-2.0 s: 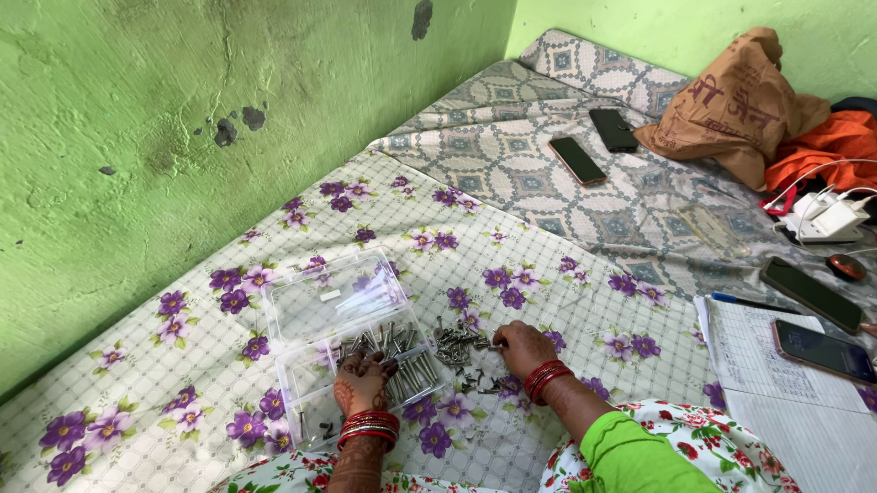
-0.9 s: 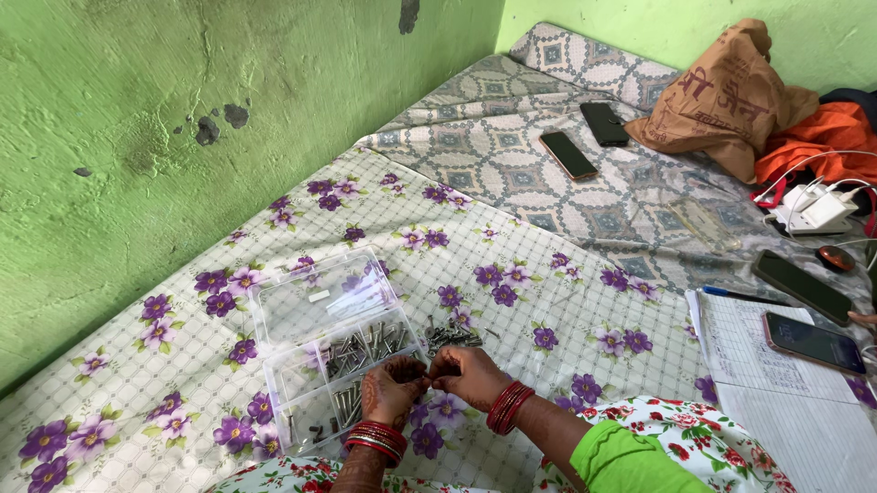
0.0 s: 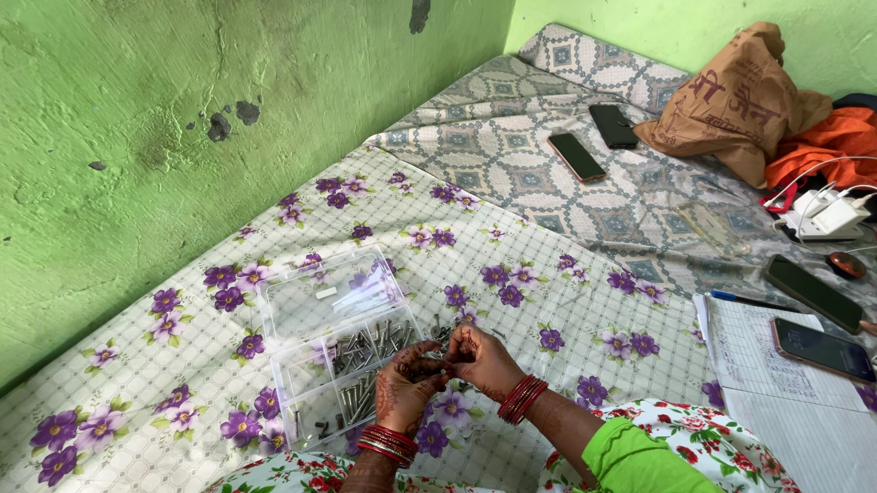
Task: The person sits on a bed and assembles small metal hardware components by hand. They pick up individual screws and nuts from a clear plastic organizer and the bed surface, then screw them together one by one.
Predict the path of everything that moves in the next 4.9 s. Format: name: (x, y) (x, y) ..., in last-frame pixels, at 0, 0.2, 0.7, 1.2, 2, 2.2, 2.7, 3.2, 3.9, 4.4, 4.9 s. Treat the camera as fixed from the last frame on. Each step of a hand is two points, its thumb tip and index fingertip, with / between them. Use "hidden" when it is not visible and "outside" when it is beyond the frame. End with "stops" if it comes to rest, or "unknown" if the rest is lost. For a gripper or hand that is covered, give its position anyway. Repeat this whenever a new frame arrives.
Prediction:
small metal screw: (443, 362) (443, 361) (444, 363) (445, 361) (440, 364) (440, 364) (441, 362) (442, 368) (451, 375) (452, 366) (476, 332)
left hand: (446, 375)/(439, 345) (448, 377)/(441, 348) (450, 378)/(446, 352) (449, 376)/(444, 354) (432, 365)/(428, 358) (431, 366)/(428, 359) (434, 368)/(431, 359) (439, 373)/(436, 363) (447, 384)/(442, 378) (440, 380)/(435, 374) (342, 357)/(335, 361)
right hand: (444, 368)/(450, 352) (443, 369)/(452, 354) (448, 373)/(450, 359) (446, 371)/(451, 357) (448, 364)/(450, 348) (446, 366)/(448, 349) (446, 366)/(446, 349) (444, 372)/(444, 349) (454, 378)/(446, 357) (452, 380)/(445, 358) (475, 345)/(471, 330)

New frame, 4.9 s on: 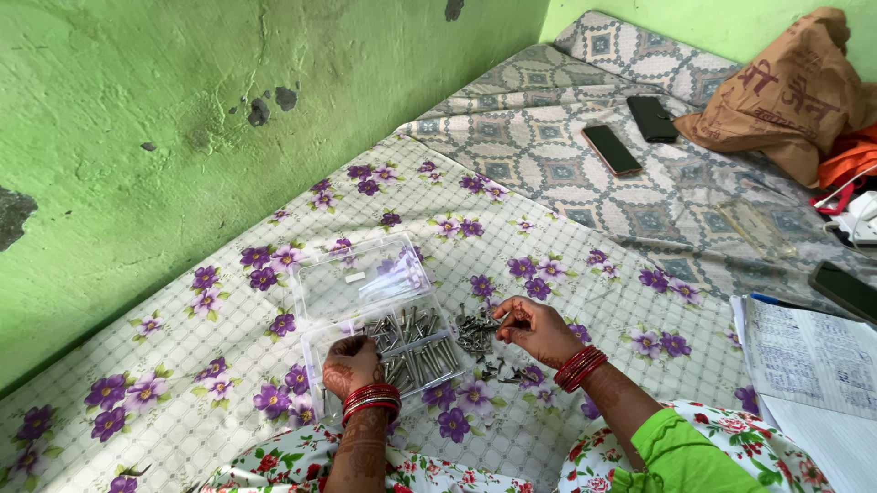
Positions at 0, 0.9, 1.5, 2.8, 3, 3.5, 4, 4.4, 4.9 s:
left hand: (369, 339)/(363, 343) (388, 341)/(386, 332) (395, 340)/(395, 332) (471, 369)/(469, 359) (472, 370)/(470, 360) (466, 363)/(465, 360) (458, 361)/(458, 355) (458, 360)/(453, 356) (462, 361)/(458, 347)
right hand: (500, 333)/(497, 319) (536, 333)/(521, 316) (532, 344)/(531, 348) (480, 352)/(475, 351) (480, 352)/(474, 352) (472, 349)/(473, 356) (472, 349)/(471, 356) (471, 354)/(472, 358) (470, 360)/(470, 364)

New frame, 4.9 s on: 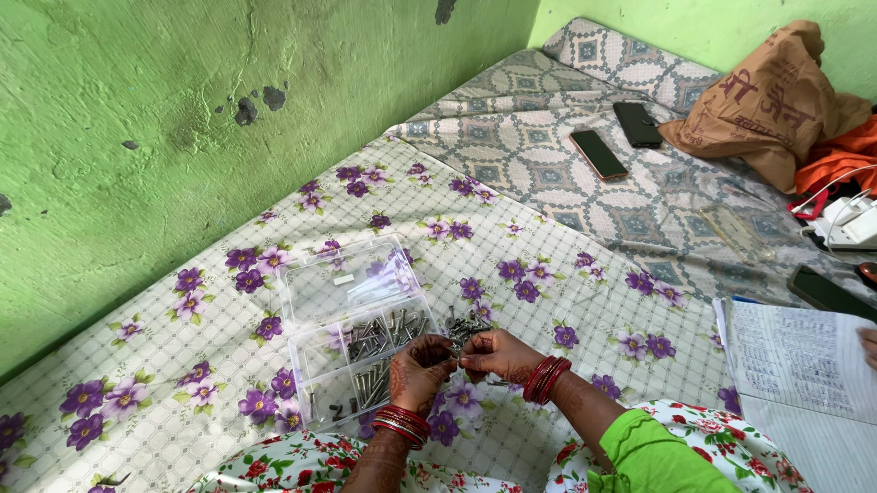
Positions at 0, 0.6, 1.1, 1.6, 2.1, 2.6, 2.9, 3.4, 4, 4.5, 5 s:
small metal screw: (458, 357) (458, 360) (459, 357) (478, 335) hidden hidden hidden hidden hidden hidden hidden
small metal screw: hidden hidden hidden hidden hidden hidden hidden (479, 351) (463, 366) (472, 358) (498, 316)
left hand: (454, 362)/(451, 348) (457, 365)/(453, 353) (415, 347)/(411, 340) (372, 341)/(358, 337) (381, 340)/(378, 336) (390, 342)/(389, 338) (400, 344)/(402, 341) (447, 362)/(444, 357) (462, 370)/(456, 367) (337, 345)/(339, 351) (379, 336)/(380, 336)
right hand: (462, 361)/(462, 364) (461, 371)/(462, 367) (465, 357)/(462, 355) (480, 341)/(476, 339) (530, 344)/(527, 345) (518, 367)/(521, 365) (519, 362)/(517, 364) (482, 350)/(484, 349) (464, 365)/(467, 366) (474, 353)/(475, 355) (511, 327)/(499, 318)

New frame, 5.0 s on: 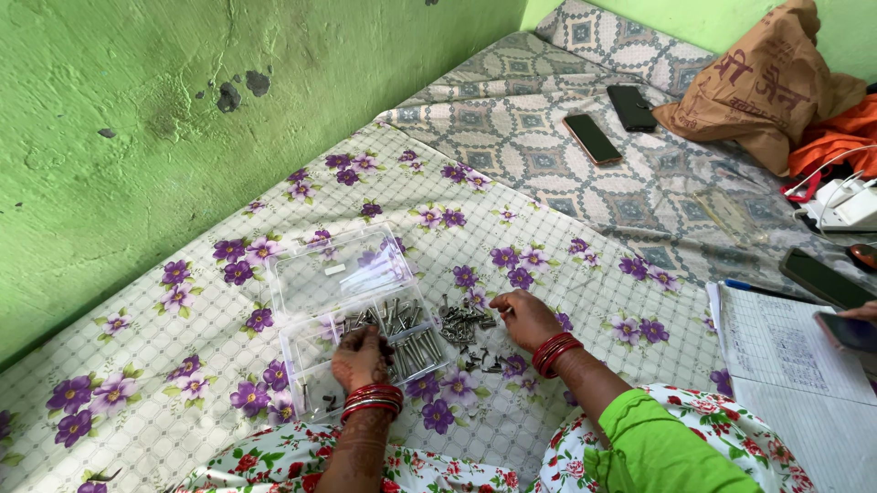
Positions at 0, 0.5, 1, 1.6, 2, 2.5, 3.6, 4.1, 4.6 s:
left hand: (372, 327)/(373, 327) (411, 333)/(413, 328) (408, 333)/(410, 328) (404, 331)/(408, 326) (405, 331)/(407, 325) (414, 334)/(414, 329) (450, 348)/(449, 347) stops
right hand: (506, 316)/(493, 308) (514, 340)/(469, 333) (506, 335)/(502, 335) (515, 349)/(501, 357) (507, 346)/(487, 348) (484, 358)/(477, 359) (452, 345)/(449, 332) (451, 349)/(452, 344) (452, 348)/(446, 338)

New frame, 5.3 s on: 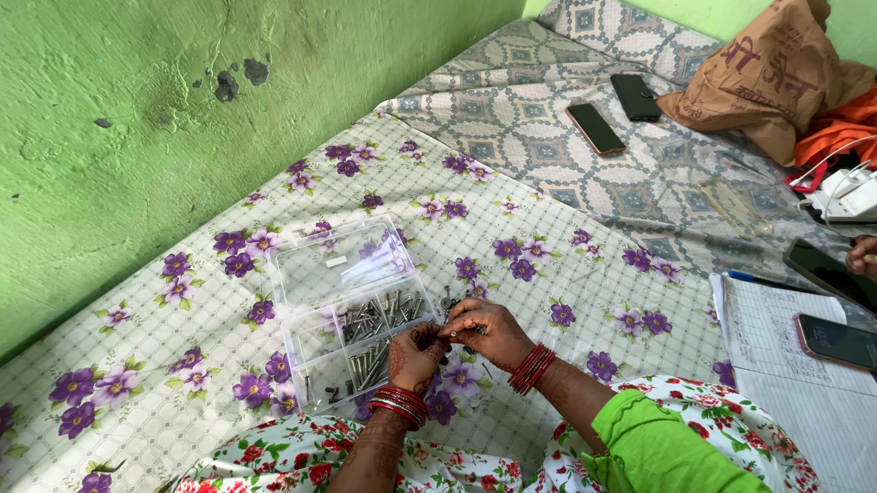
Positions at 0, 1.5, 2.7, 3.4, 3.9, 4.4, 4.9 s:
small metal screw: (447, 338) (447, 336) (448, 338) (452, 341) (480, 314) hidden hidden
left hand: (446, 340)/(449, 337) (452, 338)/(446, 337) (449, 338)/(447, 337) (435, 336)/(433, 332) (362, 328)/(359, 324) (379, 322)/(377, 317) (413, 327)/(414, 318)
right hand: (456, 334)/(442, 332) (449, 340)/(455, 326) (455, 343)/(452, 337) (454, 337)/(454, 342) (477, 315)/(475, 317) (491, 331)/(488, 329) (484, 344)/(485, 341)

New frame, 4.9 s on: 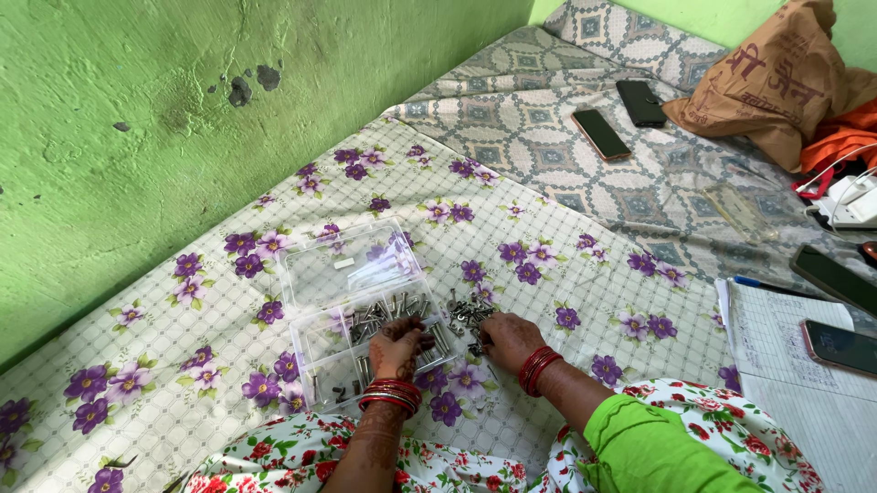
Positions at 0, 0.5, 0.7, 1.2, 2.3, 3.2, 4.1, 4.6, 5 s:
small metal screw: hidden hidden (462, 336) (460, 339) (451, 332) (460, 339) (460, 340) (468, 329) (495, 301)
left hand: (418, 328)/(420, 319) (440, 340)/(443, 331) (447, 340)/(445, 330) (460, 346)/(461, 336) (445, 338)/(430, 309) (461, 343)/(458, 340) (431, 327)/(437, 324) (335, 322)/(333, 313) (357, 331)/(355, 322)
right hand: (489, 347)/(490, 343) (482, 339)/(484, 336) (467, 338)/(466, 333) (465, 339)/(462, 330) (462, 336)/(463, 329) (466, 341)/(463, 351) (458, 346)/(462, 345) (466, 334)/(468, 335) (494, 300)/(500, 301)

